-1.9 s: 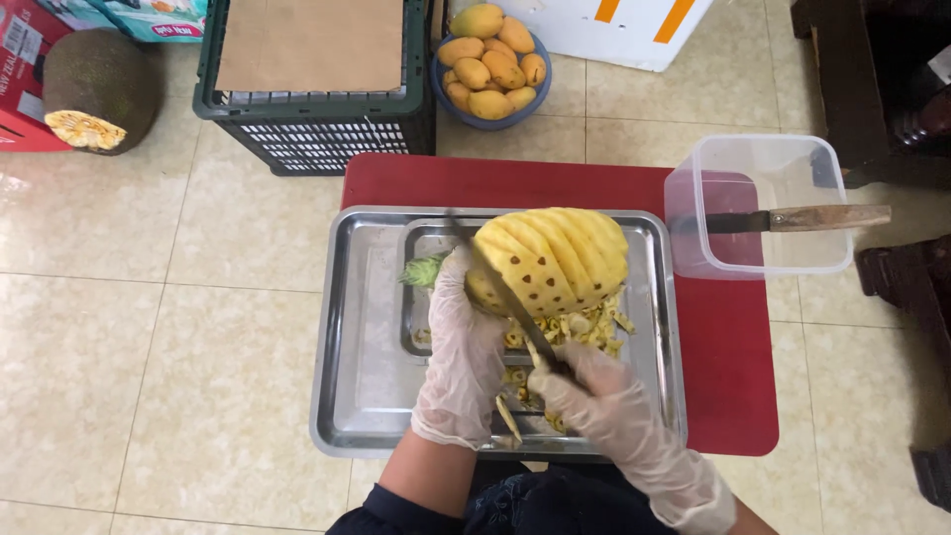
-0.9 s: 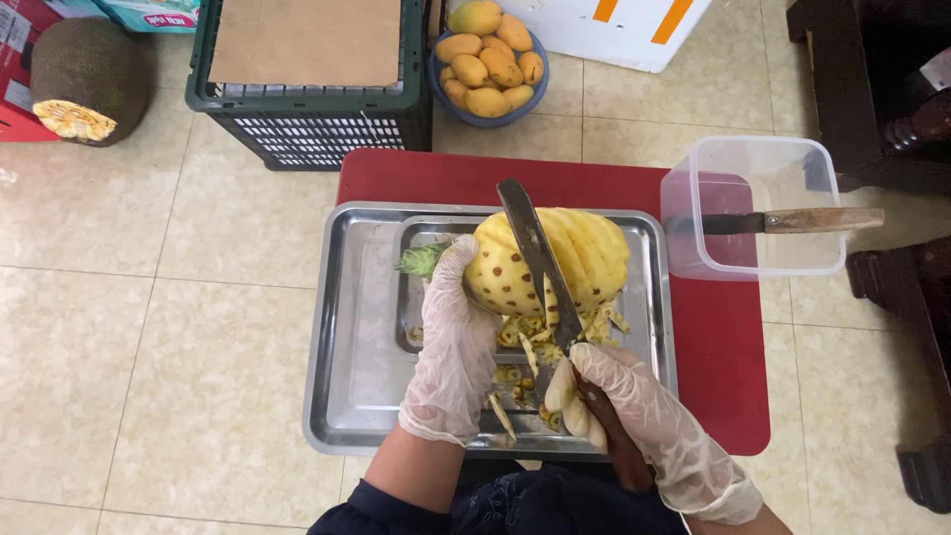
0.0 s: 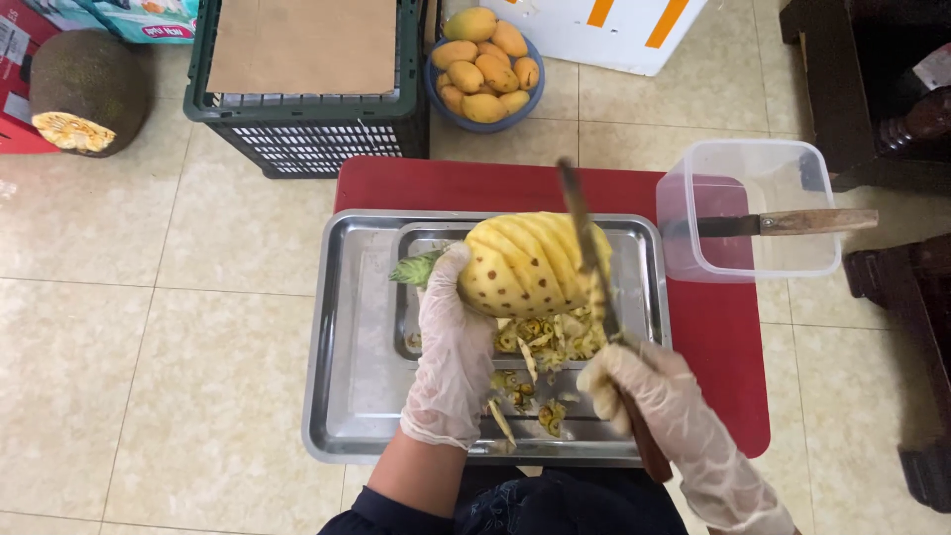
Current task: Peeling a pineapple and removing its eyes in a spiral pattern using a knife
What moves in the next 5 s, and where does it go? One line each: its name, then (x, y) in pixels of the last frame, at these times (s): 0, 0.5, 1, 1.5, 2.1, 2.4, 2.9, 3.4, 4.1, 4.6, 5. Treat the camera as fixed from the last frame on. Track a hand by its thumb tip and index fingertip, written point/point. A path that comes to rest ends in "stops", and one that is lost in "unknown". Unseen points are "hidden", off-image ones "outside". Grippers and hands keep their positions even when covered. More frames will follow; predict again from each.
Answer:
peeled pineapple: (533, 265) (532, 258) (542, 262) (530, 263) (538, 266) (546, 269) (544, 283) (530, 266) (542, 268) (553, 265) (564, 270)
large knife with dark wooden handle: (609, 320) (568, 348) (562, 331) (587, 347) (589, 354) (583, 336) (614, 298) (548, 366) (548, 352) (543, 332) (574, 349)
left hand: (464, 250)/(461, 246) (456, 245)/(458, 245) (465, 252)/(467, 245) (457, 253)/(456, 248) (462, 253)/(463, 251) (468, 254)/(472, 250) (480, 266)/(474, 261) (441, 251)/(479, 244) (453, 250)/(473, 253) (471, 252)/(465, 239) (466, 237)/(500, 239)
right hand: (589, 361)/(588, 385) (569, 389)/(579, 405) (556, 358)/(557, 385) (596, 360)/(570, 415) (598, 367)/(577, 424) (587, 343)/(567, 406) (620, 323)/(581, 368) (553, 406)/(550, 396) (550, 390)/(570, 410) (543, 373)/(548, 394) (569, 391)/(555, 411)

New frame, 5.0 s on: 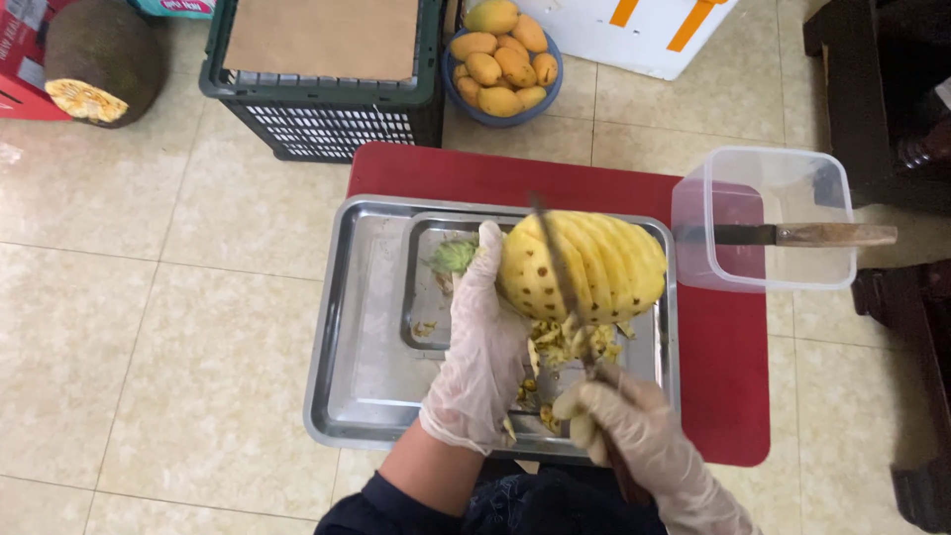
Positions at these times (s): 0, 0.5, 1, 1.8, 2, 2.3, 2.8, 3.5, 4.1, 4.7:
peeled pineapple: (581, 267) (573, 268) (576, 276) (533, 269) (542, 274) (534, 279) (565, 305) (599, 307) (562, 291) (555, 290)
large knife with dark wooden handle: (585, 348) (591, 358) (579, 342) (654, 299) (624, 300) (610, 307) (656, 275) (655, 310) (570, 364) (564, 364)
left hand: (485, 228)/(518, 232) (480, 222)/(502, 232) (492, 237)/(461, 265) (460, 241)/(449, 235) (468, 235)/(451, 235) (470, 239)/(443, 239) (456, 260)/(506, 271) (527, 271)/(502, 250) (514, 287)/(477, 258) (506, 290)/(480, 262)
right hand: (578, 389)/(562, 408) (598, 373)/(570, 423) (584, 355)/(559, 408) (659, 310)/(619, 345) (626, 296)/(596, 333) (614, 309)/(588, 351) (671, 277)/(627, 271) (678, 306)/(644, 330) (578, 407)/(573, 413) (570, 413)/(564, 399)

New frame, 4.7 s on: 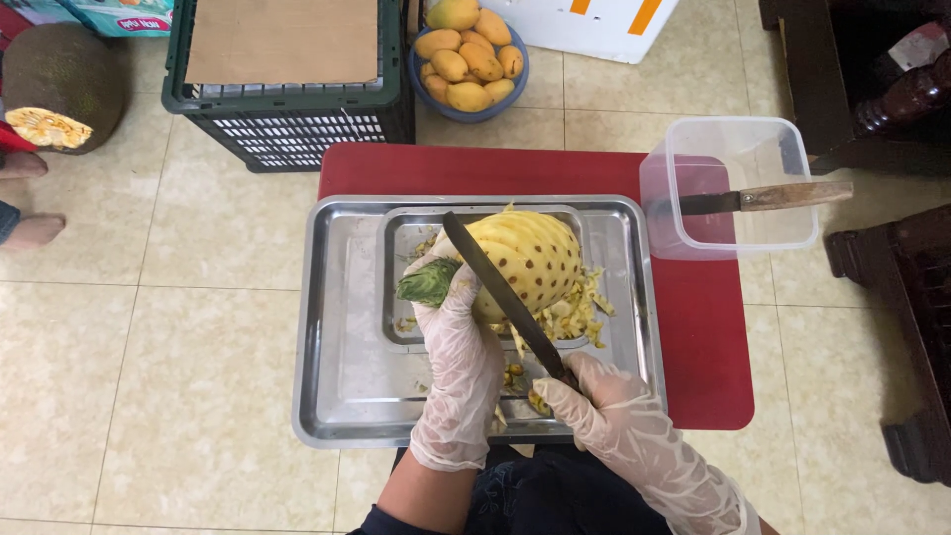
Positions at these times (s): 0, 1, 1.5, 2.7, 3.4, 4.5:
peeled pineapple: (520, 266) (535, 263) (535, 272) (539, 283) (524, 282) (516, 265)
large knife with dark wooden handle: (536, 339) (539, 327) (554, 344) (560, 336) (546, 318) (538, 337)
left hand: (471, 269)/(445, 246) (501, 283)/(467, 242) (490, 273)/(467, 233) (495, 280)/(473, 251) (495, 288)/(469, 257) (444, 262)/(443, 237)
right hand: (544, 384)/(540, 374) (542, 371)/(535, 386) (551, 379)/(543, 395) (574, 346)/(555, 416) (558, 325)/(542, 390) (551, 385)/(549, 383)

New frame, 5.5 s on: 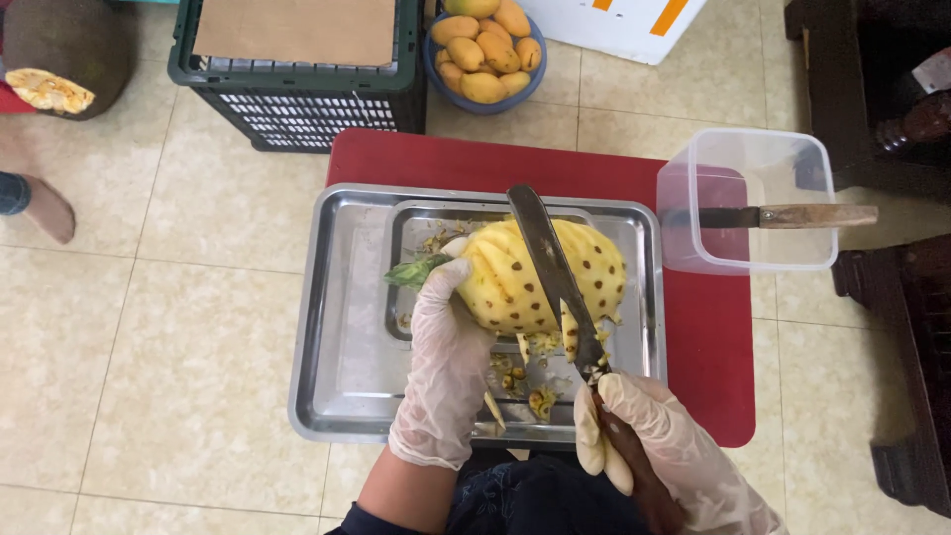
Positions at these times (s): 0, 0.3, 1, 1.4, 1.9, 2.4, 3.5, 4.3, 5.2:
peeled pineapple: (538, 276) (546, 275) (562, 292) (544, 279) (539, 270) (545, 270) (546, 276) (546, 277) (533, 269)
large knife with dark wooden handle: (588, 351) (582, 352) (576, 324) (609, 359) (574, 360) (571, 350) (614, 366) (601, 364) (650, 321)
left hand: (466, 266)/(460, 247) (467, 265)/(461, 243) (494, 278)/(495, 250) (472, 272)/(470, 253) (459, 262)/(455, 244) (461, 266)/(462, 246) (466, 265)/(464, 251) (465, 264)/(463, 251) (466, 262)/(458, 241)
right hand: (604, 371)/(583, 430) (597, 369)/(579, 429) (588, 335)/(567, 389) (603, 406)/(605, 431) (582, 408)/(594, 425) (576, 397)/(587, 407) (628, 388)/(604, 442) (613, 382)/(596, 443) (641, 351)/(630, 391)

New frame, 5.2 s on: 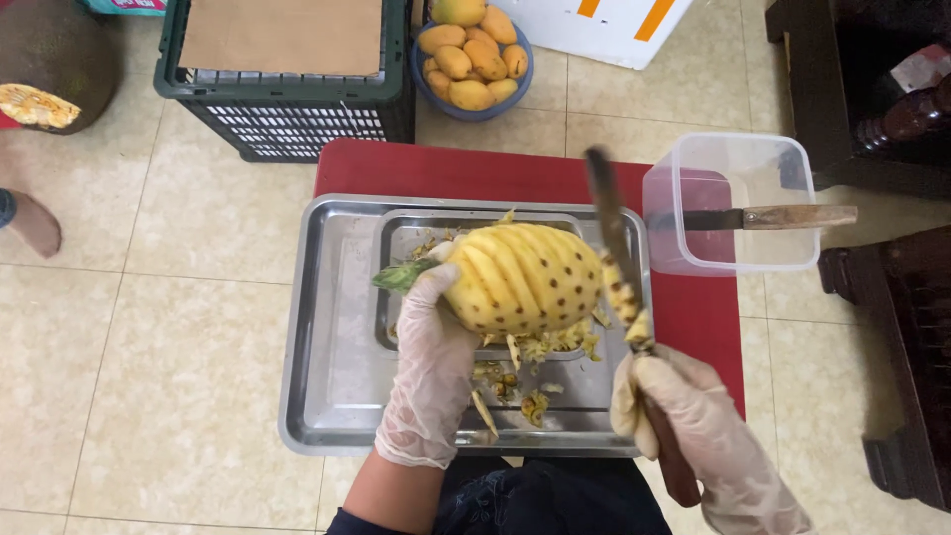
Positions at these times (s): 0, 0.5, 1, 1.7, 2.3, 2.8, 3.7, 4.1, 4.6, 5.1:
peeled pineapple: (520, 278) (515, 273) (521, 275) (521, 268) (514, 274) (513, 276) (526, 287) (491, 265) stops
large knife with dark wooden handle: (637, 327) (575, 355) (564, 349) (556, 328) (595, 359) (591, 359) (575, 322) (609, 332) (565, 347) (549, 354)
left hand: (453, 273)/(445, 251) (435, 264)/(440, 243) (437, 270)/(438, 250) (437, 272)/(433, 240) (430, 263)/(439, 242) (426, 262)/(440, 245) (454, 279)/(454, 247) (422, 263)/(414, 243) (404, 260)/(411, 239) (401, 264)/(410, 241)
right hand: (629, 358)/(619, 398) (585, 402)/(581, 403) (569, 392)/(569, 398) (556, 375)/(547, 370) (606, 382)/(590, 431) (602, 383)/(588, 434) (581, 331)/(562, 395) (610, 345)/(593, 396) (575, 394)/(570, 389) (564, 404)/(556, 400)

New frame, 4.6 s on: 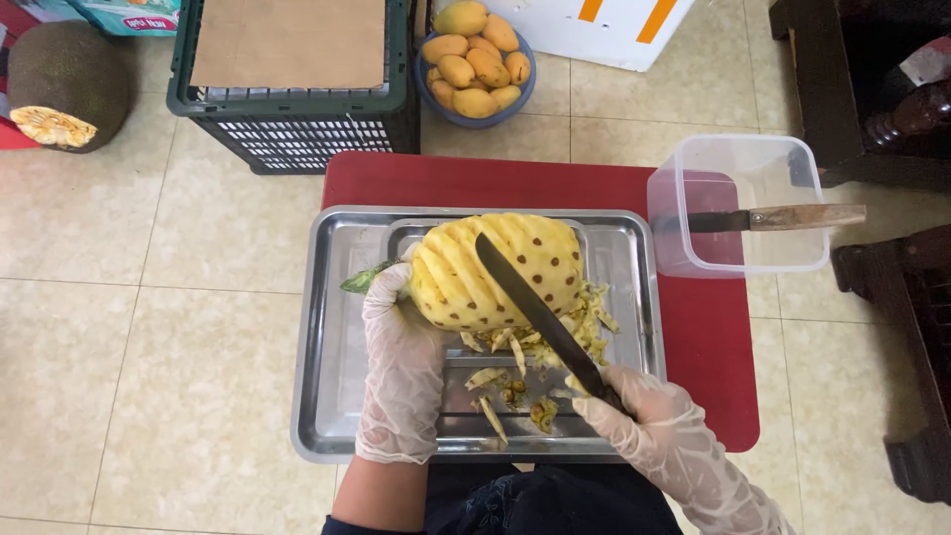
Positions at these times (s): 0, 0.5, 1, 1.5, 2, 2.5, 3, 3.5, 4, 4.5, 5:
peeled pineapple: (495, 272) (494, 274) (509, 286) (486, 275) (483, 276) (490, 277) (494, 280) stops
large knife with dark wooden handle: (571, 354) (555, 361) (539, 336) (603, 367) (571, 366) (566, 360) (554, 352) (553, 338) (597, 358) stops
left hand: (409, 271)/(415, 250) (406, 276)/(414, 252) (424, 295)/(428, 265) (396, 278)/(406, 256) (399, 274)/(399, 266) (404, 275)/(406, 260) (404, 278)/(409, 248) (402, 264)/(428, 249) (411, 255)/(426, 243) (406, 255)/(421, 248) (408, 258)/(418, 252)
right hand: (582, 401)/(577, 395) (571, 412)/(563, 407) (552, 388)/(548, 400) (598, 399)/(591, 415) (586, 415)/(589, 402) (580, 405)/(582, 401) (565, 403)/(559, 415) (557, 391)/(557, 387) (606, 379)/(593, 435) (599, 379)/(587, 433) (595, 377)/(585, 433)

